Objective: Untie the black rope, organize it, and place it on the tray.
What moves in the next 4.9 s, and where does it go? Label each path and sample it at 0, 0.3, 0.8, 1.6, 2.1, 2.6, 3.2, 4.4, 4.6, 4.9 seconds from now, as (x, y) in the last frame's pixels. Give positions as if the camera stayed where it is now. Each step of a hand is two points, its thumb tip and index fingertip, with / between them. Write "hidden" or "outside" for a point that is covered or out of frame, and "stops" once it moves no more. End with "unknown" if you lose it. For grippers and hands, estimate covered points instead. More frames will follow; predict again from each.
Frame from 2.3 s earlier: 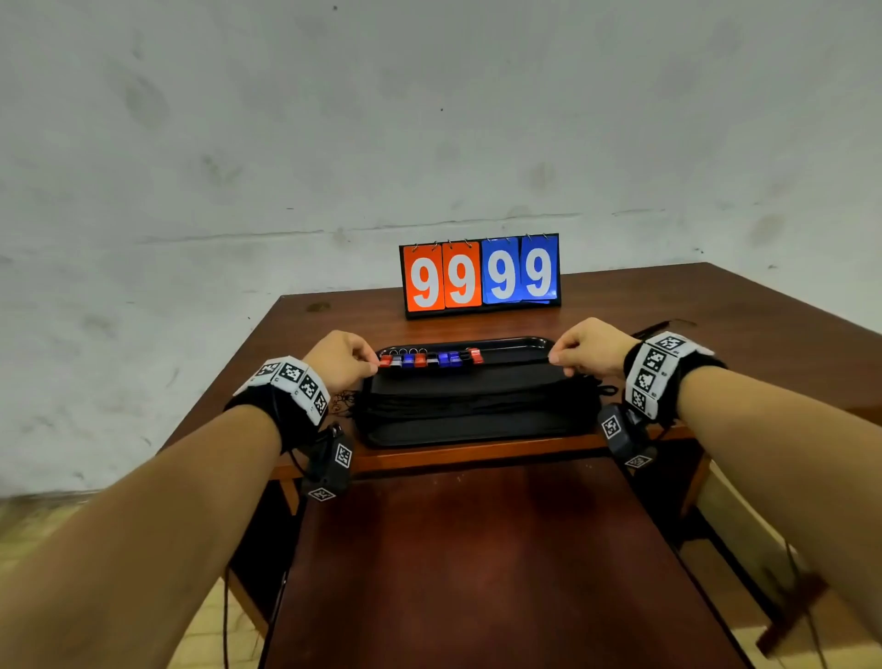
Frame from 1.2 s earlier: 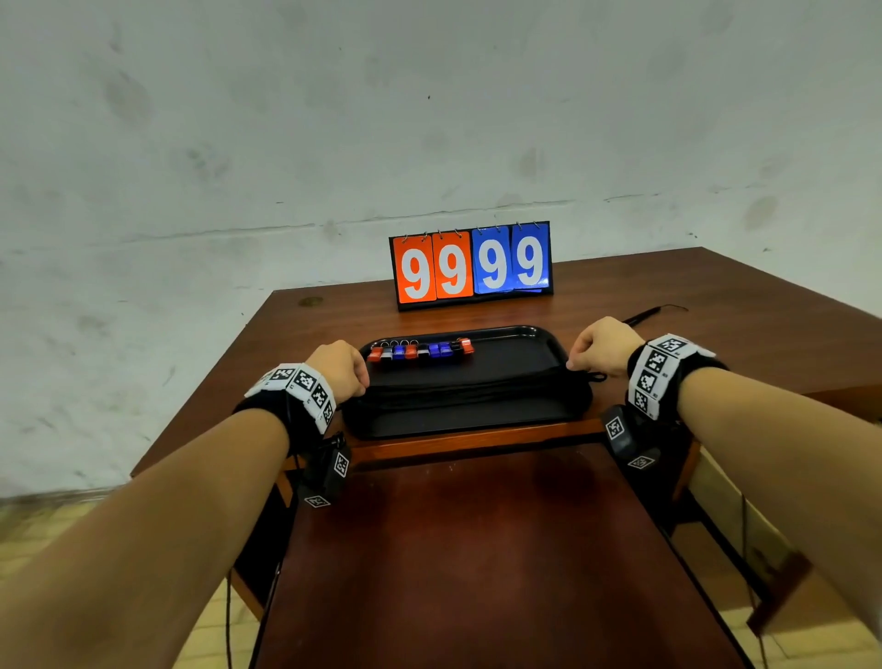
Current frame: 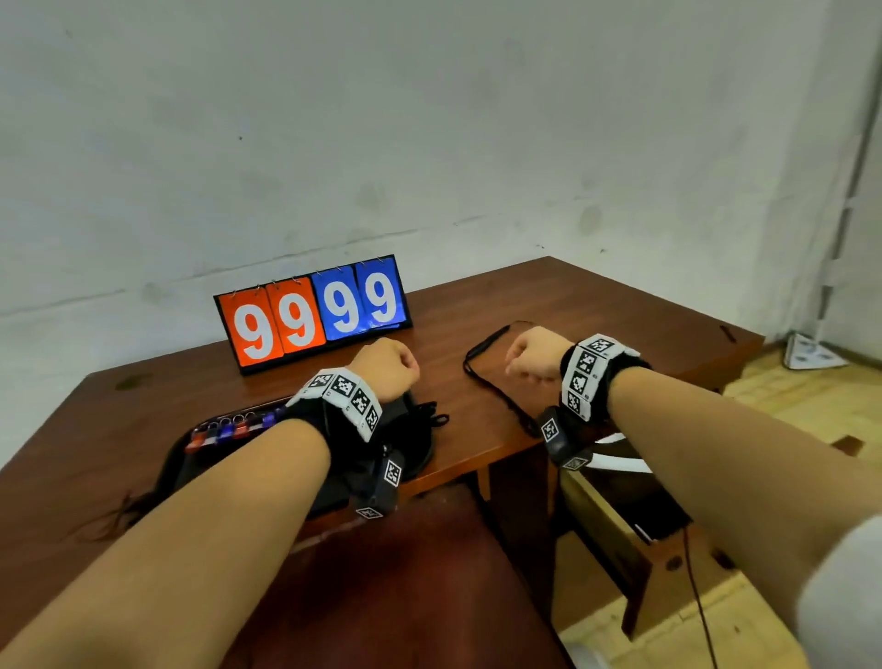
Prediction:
black rope: (478, 375) (472, 358) (467, 359) (453, 282) (486, 338) (464, 346) (328, 323) (265, 473) (270, 474) (275, 473)
left hand: (416, 371)/(418, 380) (445, 351)/(447, 360) (439, 346)/(445, 350) (442, 328)/(446, 335) (419, 318)/(432, 320) (419, 311)/(424, 308) (255, 319)/(267, 319) (145, 476)/(145, 486) (156, 488)/(150, 493) (158, 487)/(144, 498)
right hand: (509, 374)/(511, 372) (473, 379)/(488, 376) (472, 372)/(476, 375) (485, 282)/(474, 274) (525, 317)/(510, 299) (432, 327)/(421, 304) (361, 313)/(363, 326) (408, 401)/(404, 408) (408, 409)/(408, 415) (409, 409)/(406, 418)

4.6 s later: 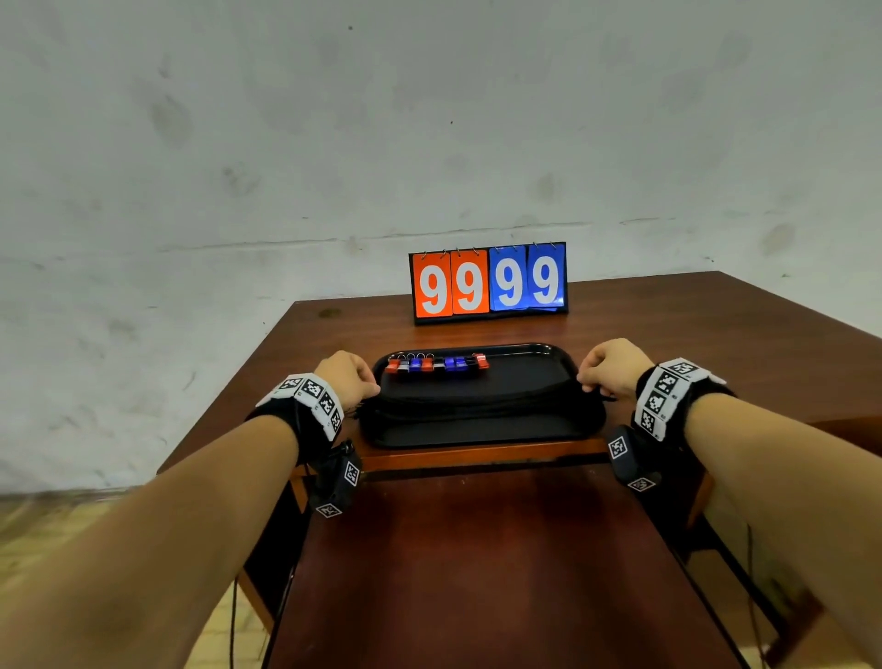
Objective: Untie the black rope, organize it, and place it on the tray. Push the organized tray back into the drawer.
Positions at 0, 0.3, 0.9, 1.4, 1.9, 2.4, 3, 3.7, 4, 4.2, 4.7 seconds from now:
left hand: (377, 389)/(374, 391) (377, 388)/(368, 393) (415, 404)/(405, 388) (402, 412)/(407, 397) (412, 406)/(415, 388) (401, 367)/(401, 360) (421, 370)/(424, 362) (376, 393)/(366, 397) (380, 395)/(370, 397) (378, 397)/(368, 399) (369, 397)/(352, 391)
right hand: (584, 378)/(584, 383) (584, 379)/(579, 385) (543, 405)/(534, 374) (543, 401)/(531, 387) (558, 403)/(538, 387) (488, 366)/(484, 349) (467, 364)/(462, 346) (567, 382)/(576, 380) (574, 384)/(583, 382) (579, 384)/(587, 384) (585, 385)/(589, 385)

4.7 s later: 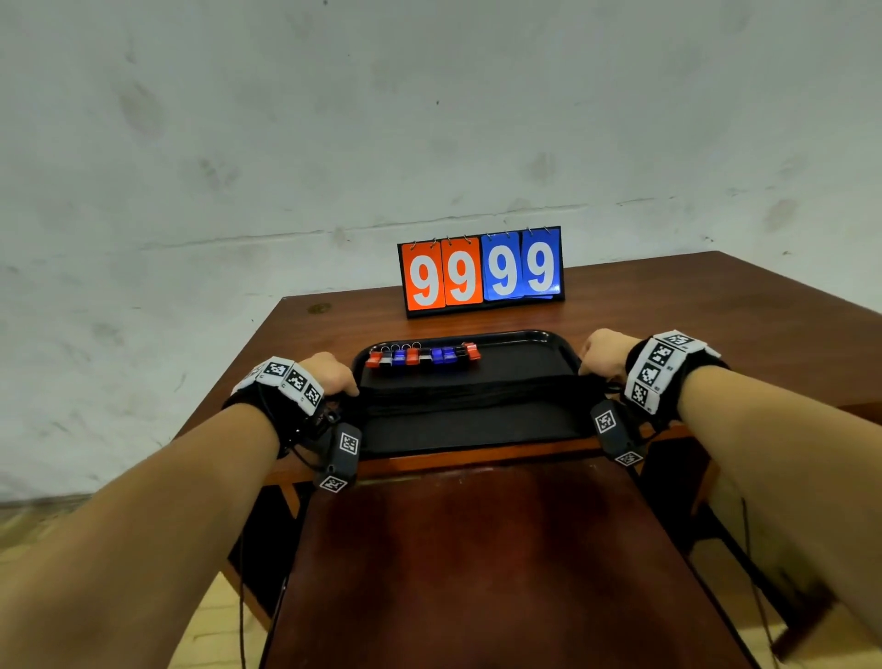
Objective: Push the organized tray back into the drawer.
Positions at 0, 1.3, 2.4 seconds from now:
black tray: (469, 395) (474, 617) (483, 624)
left hand: (359, 397)/(341, 392) (301, 613)/(281, 605) (341, 619)/(318, 604)
right hand: (584, 377)/(589, 377) (641, 580)/(649, 586) (617, 597)/(631, 599)

